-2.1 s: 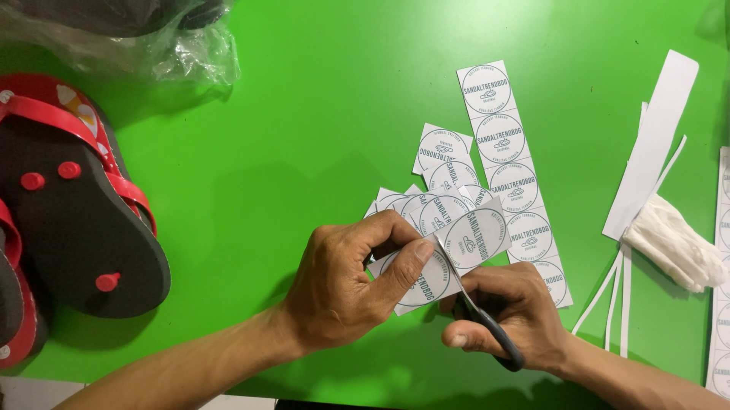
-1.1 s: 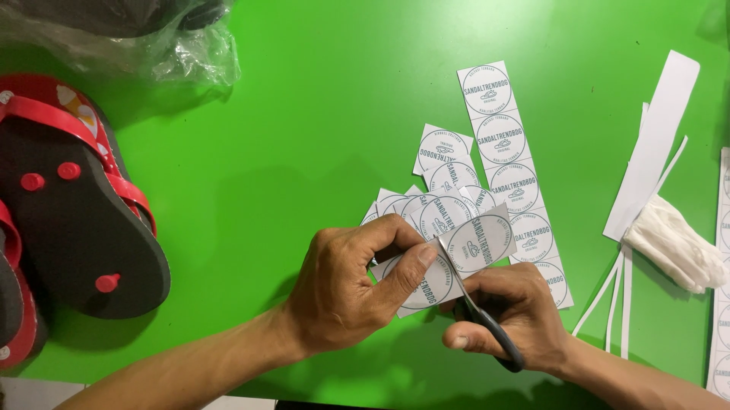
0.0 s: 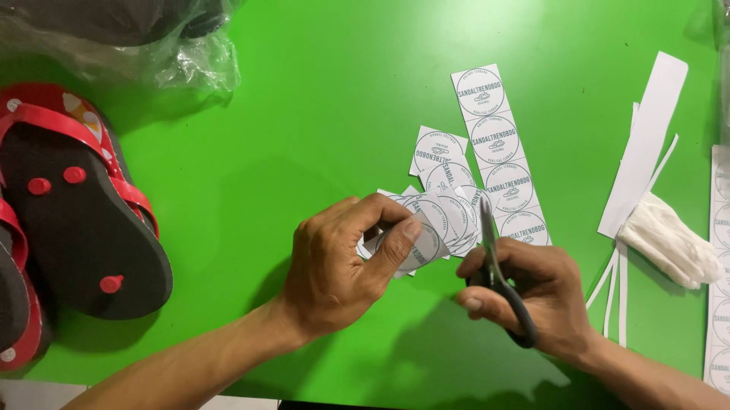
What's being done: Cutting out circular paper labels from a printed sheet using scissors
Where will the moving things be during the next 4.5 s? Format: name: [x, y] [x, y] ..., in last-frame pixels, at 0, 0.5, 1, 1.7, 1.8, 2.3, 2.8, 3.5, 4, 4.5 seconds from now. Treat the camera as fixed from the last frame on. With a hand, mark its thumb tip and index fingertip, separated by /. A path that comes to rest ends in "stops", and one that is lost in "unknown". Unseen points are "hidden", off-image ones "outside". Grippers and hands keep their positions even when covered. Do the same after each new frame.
black-handled scissors: [496, 276] [533, 105] [498, 86] [624, 215] [618, 239] [485, 280] [483, 226] [481, 293] stops
long strip of printed round labels: [506, 184] [506, 184] [512, 191] [547, 277] [533, 302] [364, 205] [378, 210] [378, 226] [379, 239] [382, 240]
left hand: [414, 227]/[407, 234] [419, 223]/[412, 175] [398, 199]/[405, 176] [472, 337]/[480, 224] [491, 370]/[502, 246] [363, 182]/[382, 163] [371, 212]/[361, 221] [399, 213]/[381, 213] [410, 223]/[393, 222] [411, 226]/[392, 224]
right hand: [464, 301]/[463, 281] [514, 126]/[523, 73] [504, 104]/[483, 61] [570, 242]/[568, 189] [558, 270]/[557, 220] [449, 305]/[464, 257] [460, 238]/[469, 199] [452, 323]/[440, 290] stops

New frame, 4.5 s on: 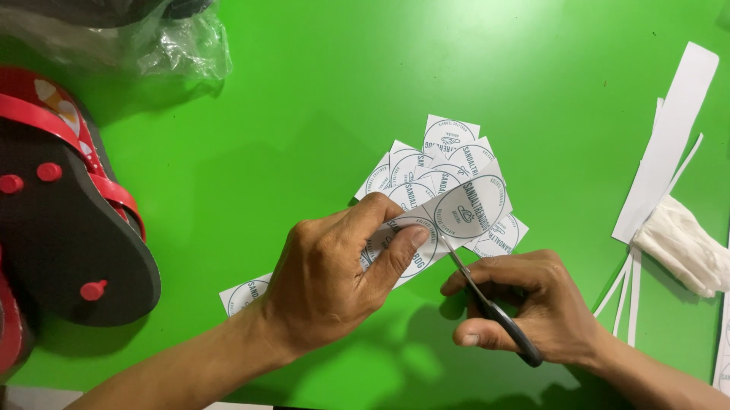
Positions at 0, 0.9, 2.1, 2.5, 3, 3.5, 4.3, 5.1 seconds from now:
long strip of printed round labels: [386, 245] [383, 248] [386, 258] [383, 259] [385, 260] [387, 271] [387, 271] [394, 283]
left hand: [419, 235]/[398, 231] [417, 232]/[398, 231] [423, 242]/[409, 245] [423, 243]/[411, 243] [411, 234]/[397, 254] [418, 243]/[401, 262] [419, 241]/[399, 265] [428, 251]/[412, 272]
right hand: [458, 342]/[448, 299] [453, 333]/[453, 306] [453, 337]/[450, 306] [452, 332]/[453, 311] [451, 333]/[451, 313] [454, 335]/[449, 308] [450, 333]/[450, 313] [454, 333]/[466, 315]

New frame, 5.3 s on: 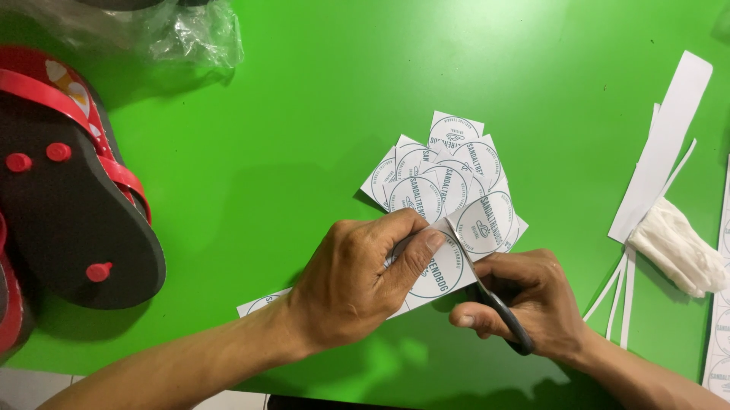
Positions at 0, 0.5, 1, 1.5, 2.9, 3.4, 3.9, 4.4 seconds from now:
long strip of printed round labels: [405, 268] [404, 273] [405, 276] [405, 269] [432, 229] stops
left hand: [437, 239]/[417, 262] [437, 239]/[421, 261] [438, 242]/[420, 262] [436, 236]/[422, 255] [421, 221]/[407, 228] stops
right hand: [457, 320]/[464, 307] [455, 319]/[465, 309] [455, 319]/[471, 314] [454, 311]/[473, 310] [457, 344]/[448, 298] [455, 344]/[448, 298] [457, 342]/[449, 300] [455, 333]/[454, 301]

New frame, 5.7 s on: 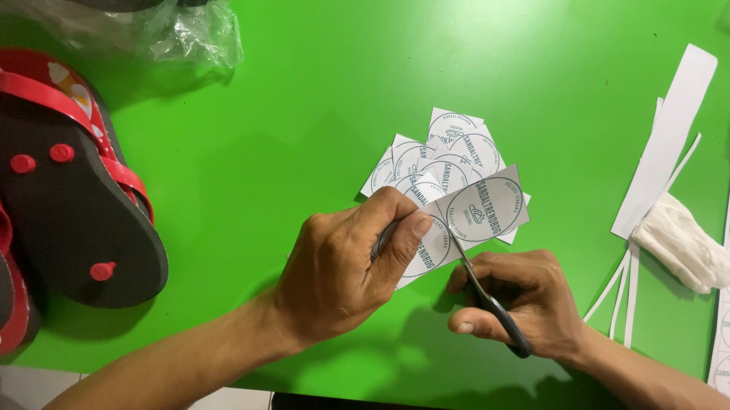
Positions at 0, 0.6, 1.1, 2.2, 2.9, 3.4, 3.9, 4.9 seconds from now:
long strip of printed round labels: [428, 236] [428, 235] [431, 247] [431, 248] [435, 264] [431, 266] [423, 256] [430, 205]
left hand: [422, 226]/[408, 234] [421, 224]/[408, 236] [429, 231]/[415, 242] [428, 233]/[416, 243] [437, 243]/[425, 253] [436, 241]/[426, 254] [432, 229]/[419, 244] [402, 200]/[384, 214]
right hand: [454, 328]/[453, 299] [450, 323]/[456, 302] [457, 328]/[453, 296] [454, 323]/[453, 300] [458, 324]/[475, 305] [455, 323]/[463, 307] [452, 307]/[455, 297] [466, 330]/[450, 287]

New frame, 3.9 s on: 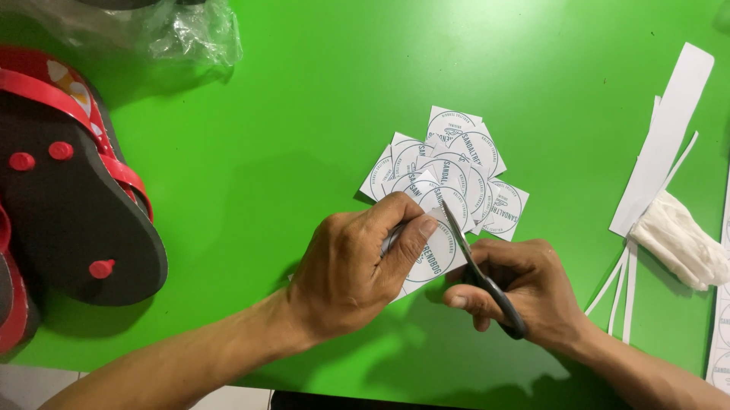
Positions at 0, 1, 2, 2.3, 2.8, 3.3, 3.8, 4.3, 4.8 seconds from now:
black-handled scissors: [480, 279] [494, 292] [486, 297] stops
long strip of printed round labels: [422, 253] [429, 202] [439, 224] [439, 224] [441, 223] [441, 222] [441, 222] [443, 229] [446, 240]
left hand: [431, 225]/[418, 241] [401, 197]/[383, 211] [420, 221]/[404, 230] [421, 221]/[405, 230] [421, 221]/[404, 230] [421, 221]/[404, 230] [420, 221]/[403, 229] [426, 225]/[408, 233] [433, 234]/[415, 238]
right hand: [452, 304]/[454, 295] [465, 326]/[450, 284] [458, 334]/[445, 294] [459, 334]/[445, 293] [459, 332]/[450, 295] [457, 326]/[458, 297] [456, 324]/[460, 301] [457, 324]/[459, 300] [463, 327]/[454, 294]

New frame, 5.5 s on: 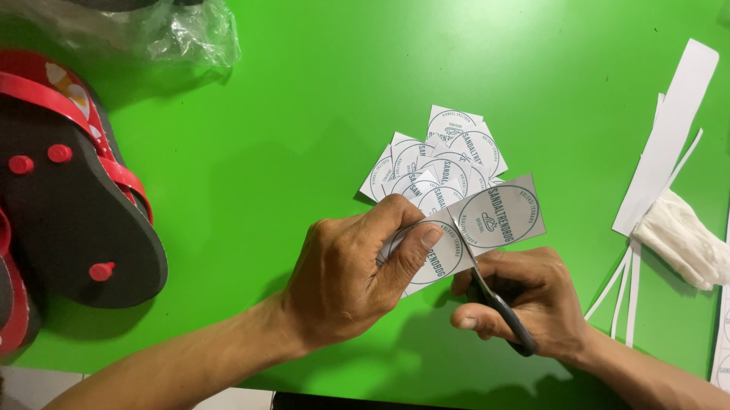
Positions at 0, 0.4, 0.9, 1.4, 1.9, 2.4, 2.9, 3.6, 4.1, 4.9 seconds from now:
black-handled scissors: [487, 293] [487, 293] [490, 295] [489, 294] [487, 287] [548, 236] [485, 298] stops
long strip of printed round labels: [443, 241] [440, 248] [439, 259] [438, 260] [431, 259] [454, 228] [438, 195] [450, 215] stops
left hand: [432, 236]/[415, 240] [436, 239]/[418, 243] [440, 245]/[421, 253] [440, 245]/[421, 250] [437, 238]/[421, 244] [437, 236]/[421, 237] [413, 212]/[381, 232] [426, 229]/[393, 246] stops
right hand: [459, 324]/[458, 302] [460, 326]/[453, 294] [461, 325]/[474, 306] [460, 323]/[470, 305] [457, 314]/[457, 296] [513, 242]/[507, 247] [461, 338]/[444, 295] [456, 336]/[448, 292] [457, 334]/[449, 291] [456, 328]/[456, 298]

